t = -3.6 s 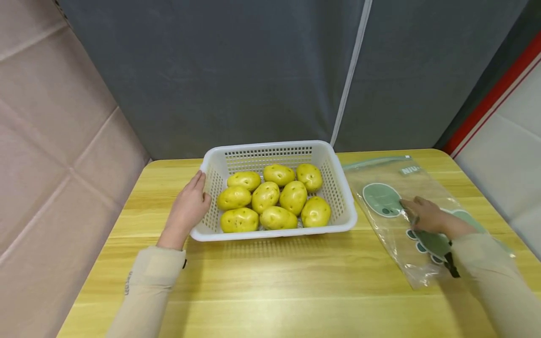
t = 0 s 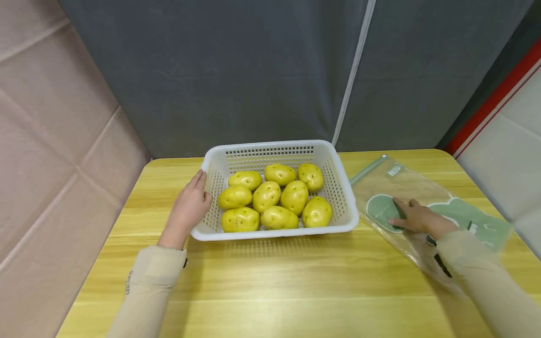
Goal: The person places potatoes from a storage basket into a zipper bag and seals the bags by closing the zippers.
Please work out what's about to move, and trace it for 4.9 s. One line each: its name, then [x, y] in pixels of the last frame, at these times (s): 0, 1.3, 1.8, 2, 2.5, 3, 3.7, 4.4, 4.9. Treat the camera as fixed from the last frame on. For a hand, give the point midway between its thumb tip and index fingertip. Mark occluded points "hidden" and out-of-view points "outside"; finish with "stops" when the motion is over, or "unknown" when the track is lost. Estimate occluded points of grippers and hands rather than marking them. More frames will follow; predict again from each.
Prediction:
right hand: [394, 212] [388, 207] [387, 210] [389, 212] [393, 214] [384, 208] [380, 210] [381, 212] [384, 214]

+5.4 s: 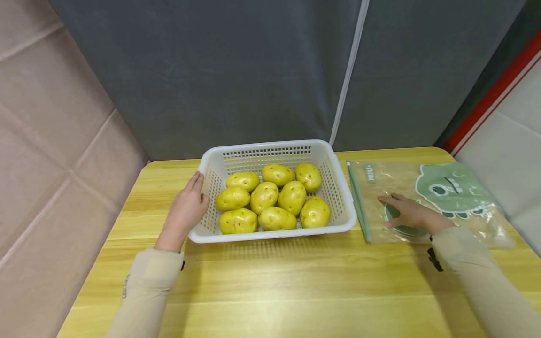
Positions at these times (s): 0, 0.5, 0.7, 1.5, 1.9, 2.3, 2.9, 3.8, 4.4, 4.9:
clear zipper bag with green cartoon print: [425, 203] [425, 202] [426, 202] [425, 202] [426, 201] [426, 200] [419, 190] [408, 168] stops
right hand: [385, 214] [389, 216] [388, 213] [357, 205] [357, 212] [367, 204] [393, 187] [398, 171] [399, 173] [397, 176]

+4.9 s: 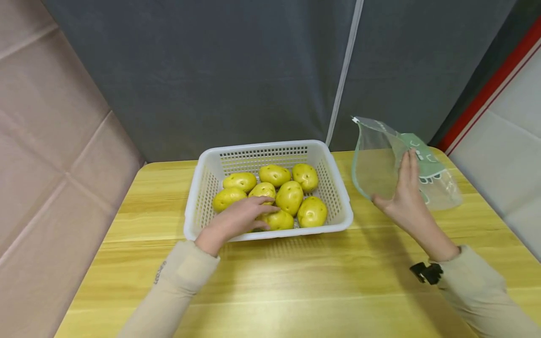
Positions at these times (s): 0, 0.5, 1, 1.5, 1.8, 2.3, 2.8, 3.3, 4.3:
clear zipper bag with green cartoon print: [402, 169] [400, 170] [400, 170] [395, 170] [390, 171] [384, 172] [381, 173] [379, 173] [382, 169]
yellow oval potato: [275, 219] [274, 219] [277, 208] [289, 189] [297, 181] [317, 180] [336, 181] [346, 183] [354, 184]
left hand: [275, 222] [275, 222] [274, 207] [285, 190] [292, 182] [313, 179] [330, 180] [345, 184] [359, 192]
right hand: [393, 174] [391, 176] [391, 175] [388, 174] [385, 175] [379, 176] [374, 178] [372, 178] [390, 163]

